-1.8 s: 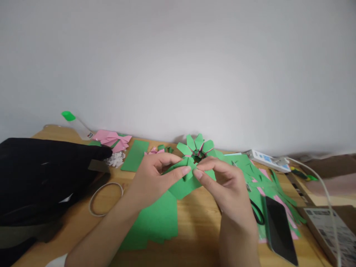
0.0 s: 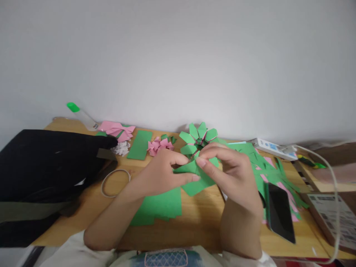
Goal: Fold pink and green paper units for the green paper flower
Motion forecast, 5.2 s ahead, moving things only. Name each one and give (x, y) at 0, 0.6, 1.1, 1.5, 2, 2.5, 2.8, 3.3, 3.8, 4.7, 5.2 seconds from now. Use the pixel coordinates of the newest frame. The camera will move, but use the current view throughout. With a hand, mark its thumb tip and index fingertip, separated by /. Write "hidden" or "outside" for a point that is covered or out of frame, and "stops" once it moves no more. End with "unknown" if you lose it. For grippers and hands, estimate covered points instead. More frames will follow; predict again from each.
folded green paper unit: (196, 174) (188, 203) (192, 205) (193, 203) stops
left hand: (199, 175)/(171, 174) (184, 197)/(184, 201) (178, 241)/(184, 216) (180, 229)/(185, 215) (180, 225)/(185, 211) (181, 224)/(184, 211) (181, 223)/(184, 211) (181, 223)/(184, 210) (180, 223)/(184, 210) (177, 219)/(180, 210) (175, 218)/(180, 208)
right hand: (195, 157)/(196, 167) (198, 218)/(190, 217) (200, 218)/(195, 215) (200, 212)/(199, 214) (198, 208)/(201, 216) (197, 208)/(201, 217) (198, 208)/(201, 216) (198, 207)/(201, 215) (180, 236)/(184, 211) (181, 232)/(185, 209) (180, 232)/(184, 211)

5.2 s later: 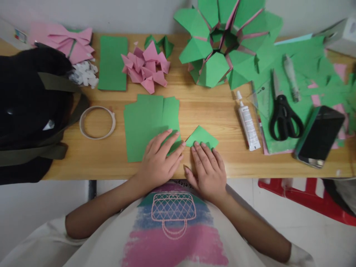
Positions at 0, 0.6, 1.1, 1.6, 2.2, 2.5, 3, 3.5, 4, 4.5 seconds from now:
folded green paper unit: (201, 138) (201, 138) (201, 138) (201, 138) (201, 137) (201, 138) (201, 139) (201, 140) (199, 159) (202, 173)
left hand: (180, 155)/(185, 145) (181, 154)/(185, 148) (180, 156)/(184, 150) (179, 154)/(183, 147) (182, 154)/(185, 146) (184, 156)/(186, 146) (188, 163)/(186, 146) (183, 157)/(184, 147) (180, 163)/(187, 160) (191, 181)/(195, 178)
right hand: (186, 166)/(190, 148) (186, 165)/(190, 147) (186, 165)/(190, 148) (187, 165)/(190, 149) (186, 164)/(188, 148) (184, 165)/(188, 148) (192, 167)/(196, 149) (206, 165)/(210, 151) (192, 179)/(191, 163) (214, 181)/(204, 179)

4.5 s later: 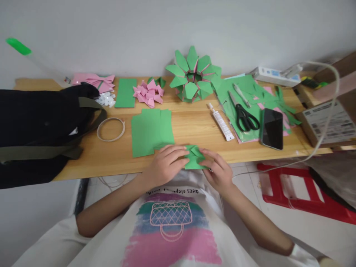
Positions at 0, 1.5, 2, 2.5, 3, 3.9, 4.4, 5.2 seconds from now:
folded green paper unit: (194, 157) (195, 148) (194, 150) (194, 148) stops
left hand: (186, 162)/(189, 162) (177, 179)/(190, 157) (174, 179)/(184, 162) (176, 177)/(191, 159) (176, 177)/(191, 159) (172, 179)/(186, 163) stops
right hand: (204, 163)/(196, 164) (199, 147)/(202, 151) (198, 146)/(201, 149) (199, 146)/(201, 150) (200, 162)/(197, 152) (191, 172)/(194, 151) stops

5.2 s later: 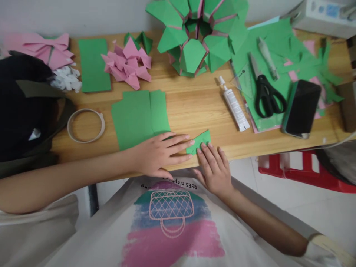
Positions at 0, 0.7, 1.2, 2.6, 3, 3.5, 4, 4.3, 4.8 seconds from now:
folded green paper unit: (199, 142) (201, 141) (199, 141) (200, 143) (200, 144) (181, 108) (171, 98) (170, 108) (175, 111)
left hand: (173, 181)/(191, 158) (180, 181)/(192, 160) (182, 179)/(186, 164) (191, 151)/(195, 145) (188, 142)/(199, 137) (170, 95)/(177, 83) (180, 116)/(162, 92) (161, 115)/(163, 95) (161, 105)/(153, 75)
right hand: (193, 169)/(199, 148) (193, 171)/(192, 152) (204, 160)/(210, 141) (208, 147)/(207, 148) (212, 154)/(208, 154) (196, 117)/(192, 116) (189, 98)/(195, 77) (184, 106)/(189, 71) (178, 114)/(178, 126)

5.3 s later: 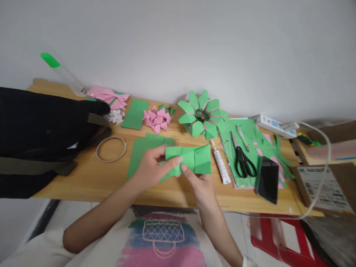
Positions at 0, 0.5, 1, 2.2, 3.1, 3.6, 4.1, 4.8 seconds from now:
folded green paper unit: (188, 161) (196, 173) (192, 173) (192, 189) (196, 197) (195, 193) (198, 195) (199, 193)
left hand: (181, 158)/(178, 159) (176, 174)/(191, 168) (170, 175)/(179, 170) (171, 185)/(183, 179) (173, 199)/(185, 183) (175, 199)/(184, 183) (177, 201)/(189, 186) (184, 201)/(203, 187)
right hand: (181, 164)/(179, 162) (202, 172)/(209, 158) (204, 172)/(201, 158) (197, 192)/(189, 194) (198, 201)/(191, 199) (197, 202)/(191, 199) (201, 202)/(194, 200) (198, 194)/(192, 189)

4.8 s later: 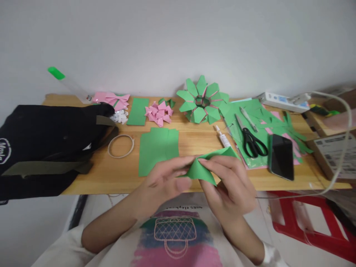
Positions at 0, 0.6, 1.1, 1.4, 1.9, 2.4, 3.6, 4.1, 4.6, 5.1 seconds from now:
folded green paper unit: (206, 166) (201, 166) (205, 170) (204, 172) (203, 174) (203, 175) (198, 186) (193, 146) (194, 127) (204, 150)
left hand: (191, 173)/(208, 160) (192, 162)/(196, 158) (191, 159)/(194, 159) (194, 164)/(198, 163) (198, 165)/(203, 170) (196, 162)/(199, 167) (193, 161)/(190, 168) (180, 127)/(185, 137) (195, 132)/(193, 137) (194, 149)/(199, 153)
right hand: (206, 169)/(198, 162) (201, 169)/(195, 157) (208, 165)/(207, 151) (204, 165)/(202, 161) (202, 165)/(200, 163) (207, 163)/(200, 159) (196, 169)/(197, 175) (197, 151)/(201, 160) (197, 142)/(198, 146) (222, 139)/(209, 130)

